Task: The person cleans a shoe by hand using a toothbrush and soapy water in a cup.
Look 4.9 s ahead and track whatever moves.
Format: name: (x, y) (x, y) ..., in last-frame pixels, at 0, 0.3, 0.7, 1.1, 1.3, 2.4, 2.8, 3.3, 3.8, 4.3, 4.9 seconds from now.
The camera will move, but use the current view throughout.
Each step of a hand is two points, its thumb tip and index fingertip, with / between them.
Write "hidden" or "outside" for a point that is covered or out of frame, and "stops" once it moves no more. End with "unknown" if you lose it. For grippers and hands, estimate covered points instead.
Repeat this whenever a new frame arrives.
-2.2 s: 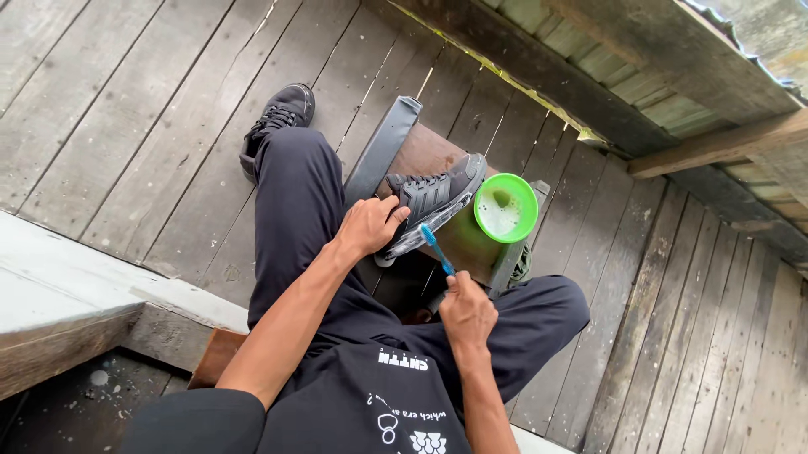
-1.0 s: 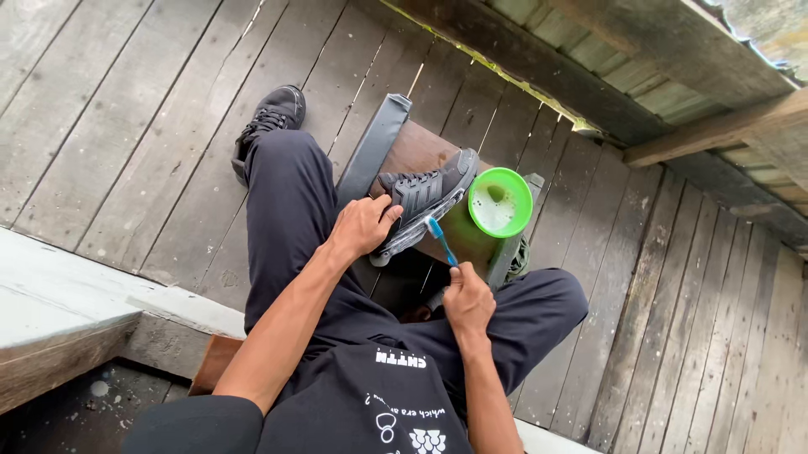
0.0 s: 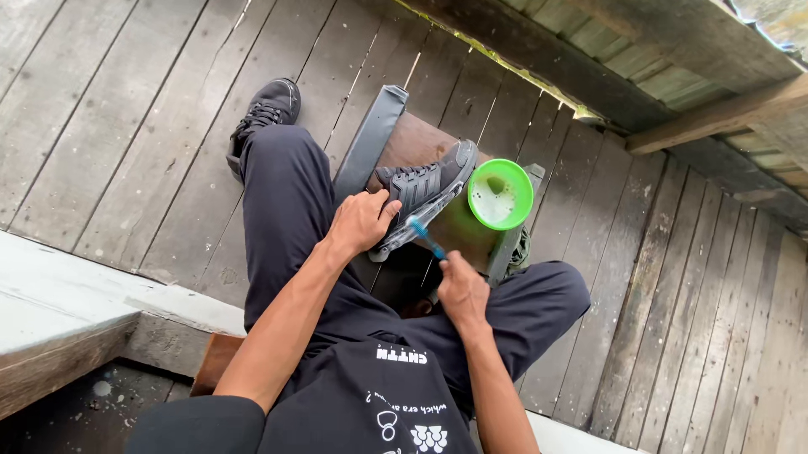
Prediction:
blue toothbrush: (429, 241) (425, 245) (431, 241) (433, 240) (455, 224) (460, 219) (455, 222) (445, 231) (448, 228) (461, 218) (481, 199)
right hand: (443, 260)/(447, 266) (437, 263)/(442, 270) (443, 259)/(448, 267) (445, 258)/(450, 267) (465, 247)/(464, 255) (465, 245)/(463, 251) (461, 246)/(460, 254) (454, 253)/(454, 260) (459, 249)/(461, 260) (473, 242)/(474, 251) (489, 222)/(489, 230)

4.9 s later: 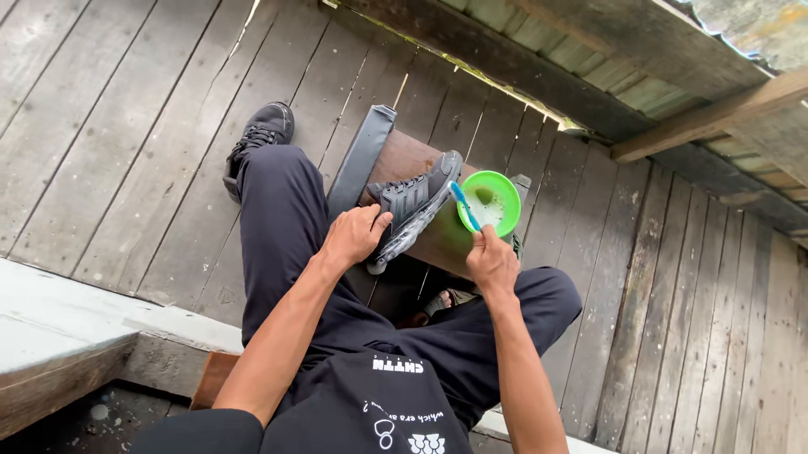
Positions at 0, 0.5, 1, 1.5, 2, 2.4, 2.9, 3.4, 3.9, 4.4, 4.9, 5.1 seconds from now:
black sneaker: (412, 206) (411, 205) (410, 206) (404, 210) (405, 207) (402, 205) (403, 205) (397, 208) (387, 208) stops
blue toothbrush: (468, 211) (463, 215) (459, 222) (443, 242) (452, 237) (457, 231) (438, 239) (442, 239) (451, 232) (446, 233) (439, 240) (443, 235)
left hand: (389, 218)/(376, 225) (390, 217)/(376, 223) (389, 211)/(376, 218) (381, 207)/(369, 209) (380, 211)/(372, 206) (378, 208)/(374, 204) (380, 206)/(373, 204) (381, 198)/(365, 203) (372, 193)/(360, 197) stops
right hand: (477, 233)/(478, 240) (471, 239)/(472, 245) (468, 244)/(467, 250) (450, 266)/(450, 274) (459, 262)/(458, 271) (460, 255)/(459, 262) (445, 259)/(445, 267) (449, 260)/(448, 268) (454, 259)/(451, 265) (451, 258)/(448, 266) stops

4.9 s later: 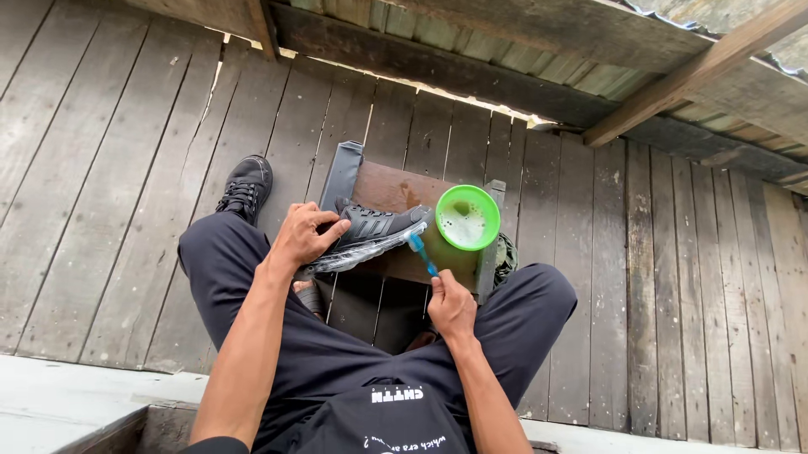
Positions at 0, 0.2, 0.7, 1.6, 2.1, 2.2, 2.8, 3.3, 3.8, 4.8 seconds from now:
blue toothbrush: (425, 257) (428, 251) (435, 249) (419, 258) (440, 243) (425, 252) (439, 244) (426, 255) (440, 246) (438, 243)
left hand: (347, 224)/(339, 228) (348, 225)/(339, 230) (346, 225)/(341, 225) (346, 225)/(339, 228) (345, 227)/(339, 228) (346, 226)/(340, 227) (344, 220)/(339, 228) (345, 218)/(333, 232) (337, 210)/(333, 221) (343, 217)/(333, 220)

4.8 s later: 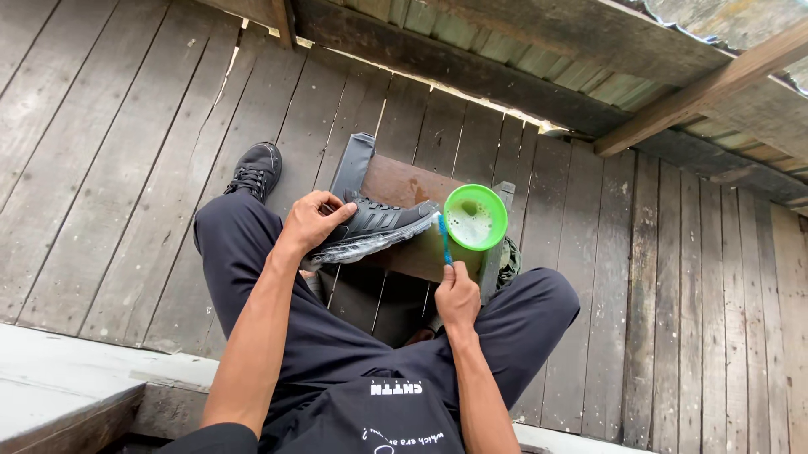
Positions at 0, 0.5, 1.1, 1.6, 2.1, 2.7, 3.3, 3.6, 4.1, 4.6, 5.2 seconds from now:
blue toothbrush: (444, 241) (428, 251) (449, 242) (416, 258) (420, 253) (425, 250) (440, 239) (411, 254) (435, 235) (436, 233) (420, 235)
right hand: (448, 267)/(447, 274) (436, 273)/(437, 279) (451, 268)/(450, 274) (426, 278)/(430, 285) (429, 274)/(430, 282) (430, 278)/(430, 278) (442, 269)/(441, 266) (421, 280)/(421, 269) (435, 264)/(435, 264) (436, 262)/(435, 263) (422, 262)/(421, 262)

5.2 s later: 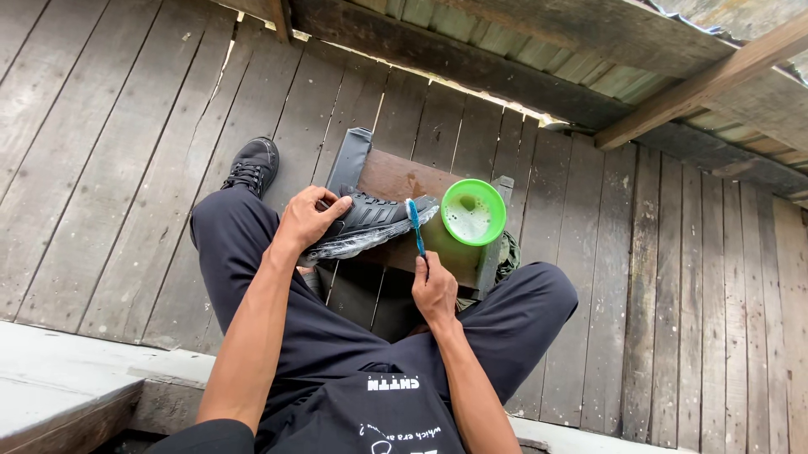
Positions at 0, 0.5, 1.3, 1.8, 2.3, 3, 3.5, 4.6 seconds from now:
blue toothbrush: (418, 231) (426, 233) (445, 238) (426, 247) (409, 253) (417, 248) (424, 247) (398, 256)
right hand: (420, 258)/(419, 258) (425, 262)/(427, 262) (446, 268)/(445, 268) (432, 277)/(430, 268) (418, 280)/(417, 269) (425, 277)/(424, 269) (432, 273)/(431, 266) (410, 281)/(410, 269)

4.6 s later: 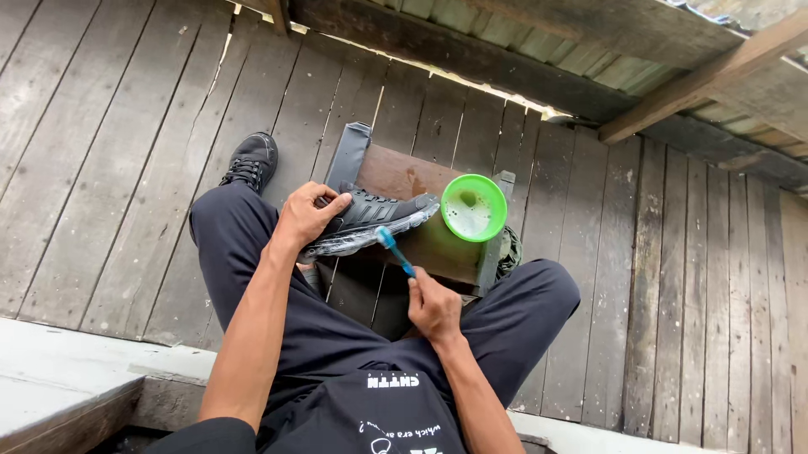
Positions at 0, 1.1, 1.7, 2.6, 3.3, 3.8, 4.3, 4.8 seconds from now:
blue toothbrush: (398, 253) (430, 237) (428, 240) (424, 241) (429, 239) (403, 251) (424, 229) (408, 241)
right hand: (410, 279)/(410, 266) (435, 269)/(435, 261) (432, 270)/(433, 262) (428, 271)/(430, 265) (432, 270)/(432, 262) (410, 280)/(410, 271) (425, 256)/(427, 256) (413, 270)/(416, 263)

